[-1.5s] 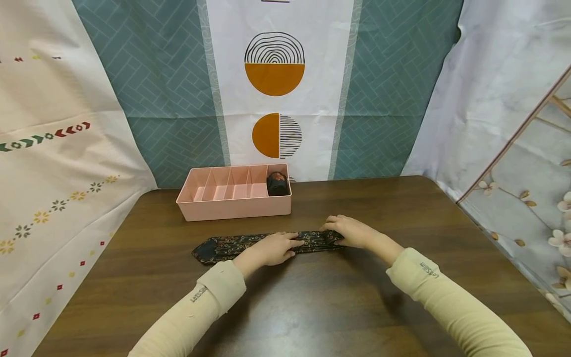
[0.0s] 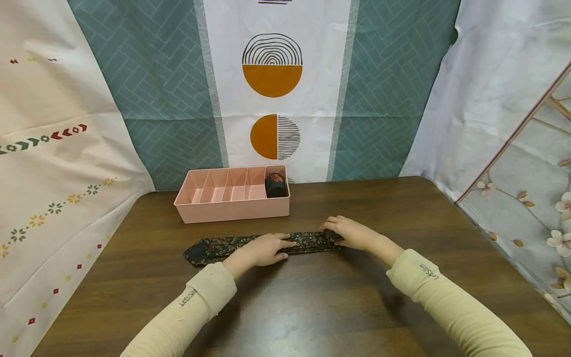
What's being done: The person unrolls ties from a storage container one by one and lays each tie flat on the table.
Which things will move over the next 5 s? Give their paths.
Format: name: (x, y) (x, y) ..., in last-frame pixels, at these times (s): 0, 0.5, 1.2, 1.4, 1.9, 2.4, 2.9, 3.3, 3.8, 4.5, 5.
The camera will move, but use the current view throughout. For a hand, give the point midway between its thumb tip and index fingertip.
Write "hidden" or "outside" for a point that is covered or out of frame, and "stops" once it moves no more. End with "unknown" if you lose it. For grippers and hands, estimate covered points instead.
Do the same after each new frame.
right hand: (325, 238) (328, 238) (330, 239) (332, 239) (334, 239) (337, 238) (340, 238) (344, 237) (350, 237) (356, 237) (357, 238)

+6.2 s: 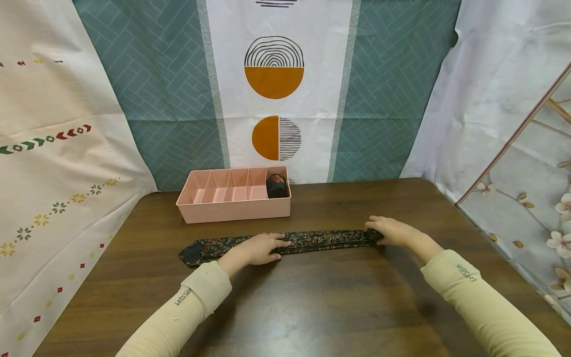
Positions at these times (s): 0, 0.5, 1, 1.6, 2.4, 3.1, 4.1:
right hand: (369, 239) (376, 240) (379, 237) (385, 234) (393, 235) (398, 237) (408, 229)

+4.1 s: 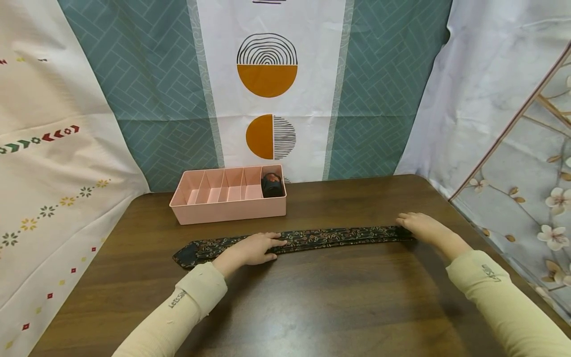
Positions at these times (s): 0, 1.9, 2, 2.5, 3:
right hand: (403, 226) (422, 234) (424, 236) (425, 224) (438, 225)

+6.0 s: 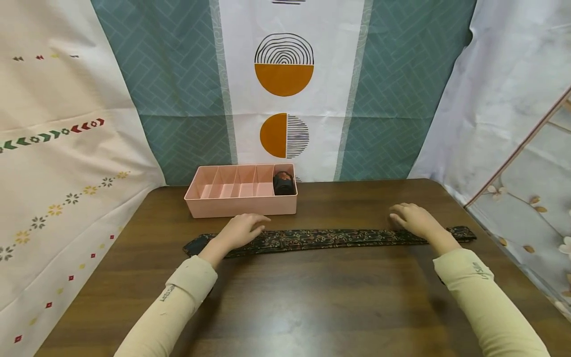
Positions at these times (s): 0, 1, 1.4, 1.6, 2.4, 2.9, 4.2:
left hand: (265, 224) (241, 186) (244, 180) stops
right hand: (388, 214) (330, 203) (314, 193) (306, 191) (283, 182) (278, 184) (279, 187)

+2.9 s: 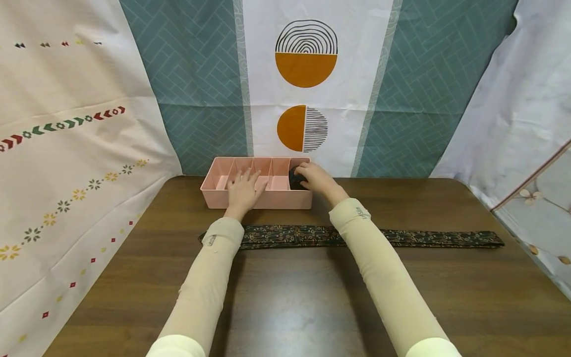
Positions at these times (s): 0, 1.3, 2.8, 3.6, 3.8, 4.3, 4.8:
dark tie with large orange flowers: (298, 178) (296, 179) (298, 176) (300, 176) (301, 174) (307, 172) (315, 180)
right hand: (295, 179) (295, 181) (294, 176) (298, 176) (299, 175) (307, 174) (315, 180)

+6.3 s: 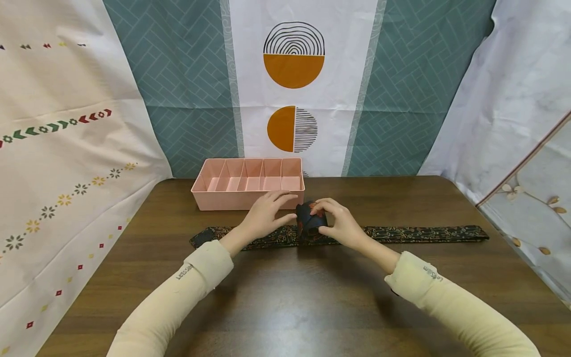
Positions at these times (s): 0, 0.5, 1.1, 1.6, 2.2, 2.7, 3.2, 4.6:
dark tie with large orange flowers: (310, 221) (310, 239) (307, 247) (306, 249) (302, 252) (305, 253) (310, 255) (304, 263)
left hand: (293, 207) (300, 233) (299, 241) (298, 246) (286, 249) (290, 256) (299, 260) (285, 273)
right hand: (313, 221) (311, 239) (308, 244) (309, 246) (311, 248) (313, 250) (313, 251) (316, 257)

